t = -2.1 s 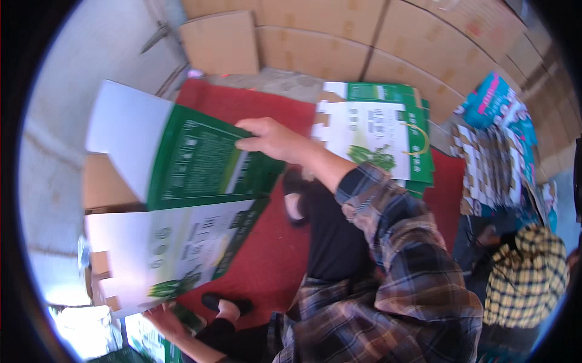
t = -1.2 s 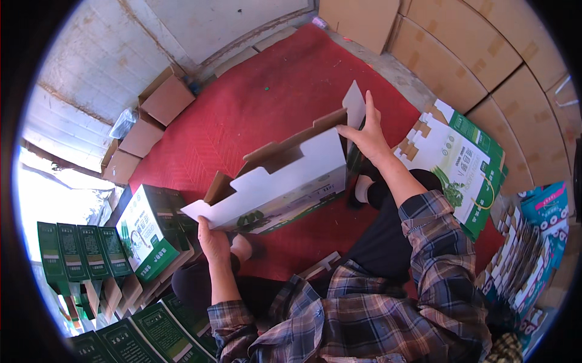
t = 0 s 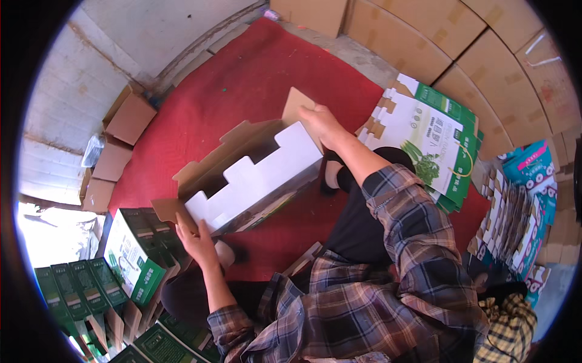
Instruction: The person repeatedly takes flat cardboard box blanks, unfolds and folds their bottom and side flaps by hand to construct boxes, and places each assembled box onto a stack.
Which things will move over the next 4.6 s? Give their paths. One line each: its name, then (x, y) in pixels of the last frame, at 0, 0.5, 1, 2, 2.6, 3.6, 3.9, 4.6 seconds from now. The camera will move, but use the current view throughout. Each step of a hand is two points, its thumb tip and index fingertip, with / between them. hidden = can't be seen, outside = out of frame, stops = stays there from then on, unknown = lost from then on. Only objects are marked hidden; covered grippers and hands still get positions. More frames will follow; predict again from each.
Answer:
green and white printed cardboard gift box: (250, 177) (244, 180) (242, 182) (256, 194) (272, 204) (255, 186) stops
left hand: (199, 221)/(178, 211) (203, 226)/(181, 210) (205, 230)/(188, 204) (223, 213)/(196, 195) (197, 216)/(212, 217) (210, 223)/(215, 220) (212, 226)/(216, 223) (210, 186)/(203, 173)
right hand: (296, 106)/(290, 108) (288, 125)/(269, 97) (262, 132)/(254, 117) (278, 166)/(271, 134) (304, 128)/(308, 143) (305, 148)/(301, 148) (310, 155)/(305, 154) (270, 157)/(274, 159)

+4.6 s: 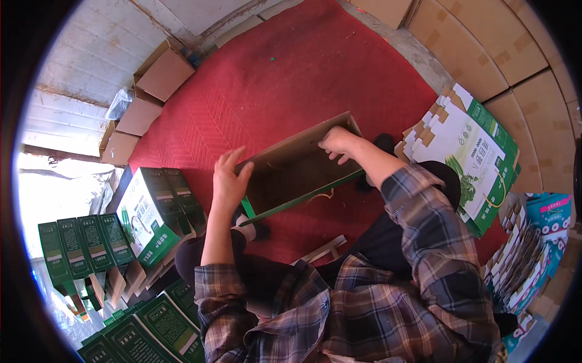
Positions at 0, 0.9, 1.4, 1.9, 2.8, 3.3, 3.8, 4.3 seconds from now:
green and white printed cardboard gift box: (296, 170) (295, 176) (293, 171) (292, 174) (293, 169) (292, 167) (297, 166) (183, 152)
left hand: (248, 164)/(243, 149) (245, 168)/(247, 160) (218, 190)/(207, 180) (247, 204)/(239, 189) (277, 204)/(266, 182) (278, 209)/(270, 177) (284, 201)/(275, 174) (194, 181)/(184, 177)
right hand: (317, 143)/(319, 144) (325, 149)/(329, 147) (371, 130)/(369, 128) (344, 141)/(341, 132) (348, 165)/(335, 148) (350, 166)/(331, 147) (358, 163)/(330, 137) (380, 127)/(367, 99)

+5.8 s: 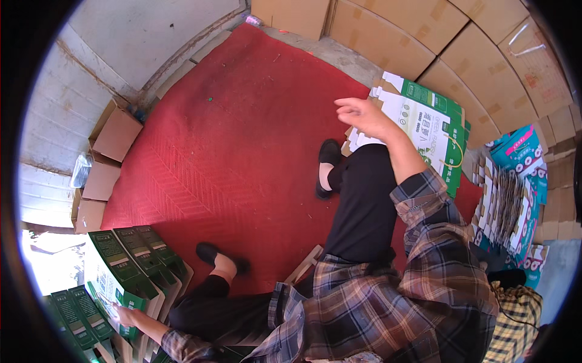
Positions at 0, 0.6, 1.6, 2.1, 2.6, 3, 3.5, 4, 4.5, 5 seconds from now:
green and white printed cardboard gift box: (420, 127) (411, 129) (452, 84) (313, 60) (233, 190) (254, 201) (254, 210) (264, 205) (270, 199) (252, 206)
left hand: (112, 298)/(117, 309) (128, 265)/(123, 260) (144, 241)/(139, 234) (136, 237)/(137, 226) (141, 250)/(143, 236) (182, 251)/(174, 240) (192, 251)/(186, 244) (192, 256)/(183, 244) (190, 253)/(181, 245) (196, 254)/(190, 245)
right hand: (341, 115)/(337, 101) (406, 177)/(410, 155) (456, 74)/(454, 71) (380, 45)/(372, 39) (299, 111)/(292, 101) (297, 117)/(296, 104) (274, 153)/(272, 148) (252, 173)/(244, 165) (276, 149)/(306, 105) (273, 148)/(301, 107)

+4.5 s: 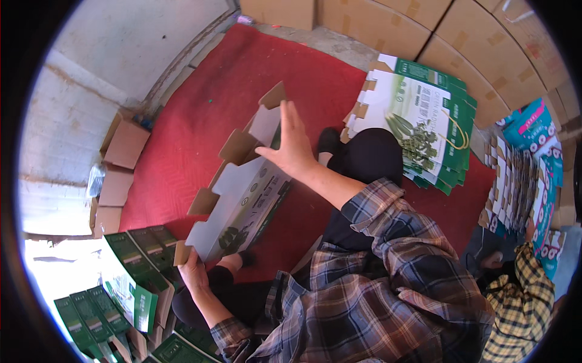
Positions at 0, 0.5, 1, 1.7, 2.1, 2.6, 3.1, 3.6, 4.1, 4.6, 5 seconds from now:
green and white printed cardboard gift box: (246, 191) (239, 193) (228, 187) (240, 185) (248, 188) (247, 189) (246, 189) (239, 185) stops
left hand: (193, 245)/(186, 238) (197, 245)/(193, 237) (178, 252)/(177, 244) (176, 214)/(153, 202) (214, 238)/(209, 224) (181, 248)/(171, 238) (204, 241)/(194, 221) (219, 224)/(205, 212) (233, 228)/(214, 216) (233, 229)/(212, 216) (225, 232)/(204, 219)
right hand: (263, 143)/(286, 97) (264, 141)/(286, 100) (289, 135)/(283, 105) (294, 143)/(284, 132) (286, 143)/(279, 127) (264, 172)/(265, 154) (262, 170)/(265, 155) (272, 171)/(257, 154) (274, 183)/(268, 166) (270, 185)/(267, 165) (270, 169)/(266, 136)

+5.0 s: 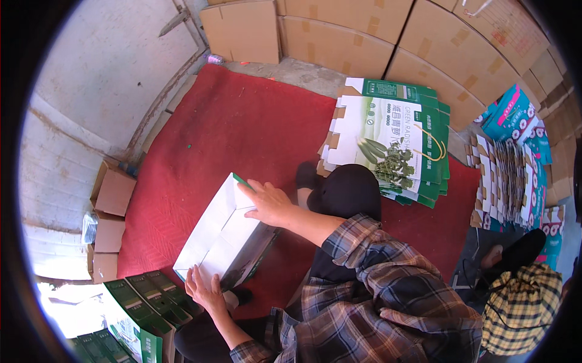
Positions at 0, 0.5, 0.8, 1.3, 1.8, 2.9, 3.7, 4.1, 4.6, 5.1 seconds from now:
green and white printed cardboard gift box: (226, 231) (222, 228) (232, 242) (234, 246) (210, 235) (220, 231) stops
left hand: (216, 274)/(195, 264) (214, 270)/(196, 259) (177, 279)/(177, 274) (178, 277)/(189, 264) (195, 280)/(196, 273) (194, 269)/(200, 260) (213, 259)/(201, 252) (235, 269)/(211, 248) (232, 264)/(210, 246) (234, 264)/(212, 246)
right hand: (250, 212)/(243, 181) (253, 205)/(246, 172) (259, 180)/(264, 180) (255, 182)/(258, 193) (260, 179)/(261, 180) (247, 180)/(255, 183) (270, 215)/(249, 189) (276, 216)/(254, 195) (272, 215)/(249, 197) (271, 212)/(248, 193)

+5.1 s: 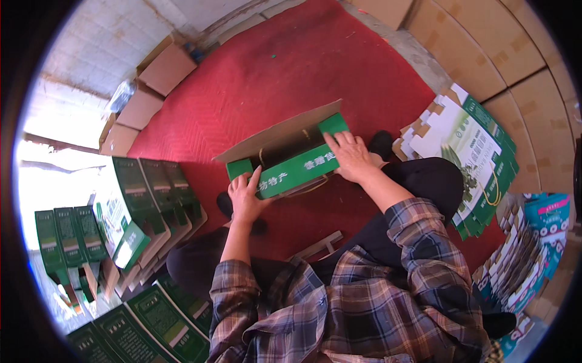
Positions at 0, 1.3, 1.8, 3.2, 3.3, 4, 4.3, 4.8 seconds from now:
green and white printed cardboard gift box: (286, 156) (285, 153) (258, 162) (71, 238) (113, 183) (105, 208) stops
green and white printed cardboard gift box: (462, 154) (462, 154) (462, 154) (462, 154) (462, 154) (460, 154) (463, 153) (475, 149)
left hand: (273, 194)/(260, 165) (276, 196)/(264, 165) (271, 186)/(251, 164) (85, 256)/(80, 244) (88, 246)/(88, 235) (146, 203)/(139, 193) (203, 186)/(203, 176) (219, 188)/(220, 180)
right hand: (340, 161)/(328, 131) (335, 161)/(316, 136) (354, 149)/(344, 119) (359, 112)/(353, 93) (370, 110)/(367, 91) (440, 195)/(441, 193) (456, 187)/(451, 187) (483, 178)/(481, 178)

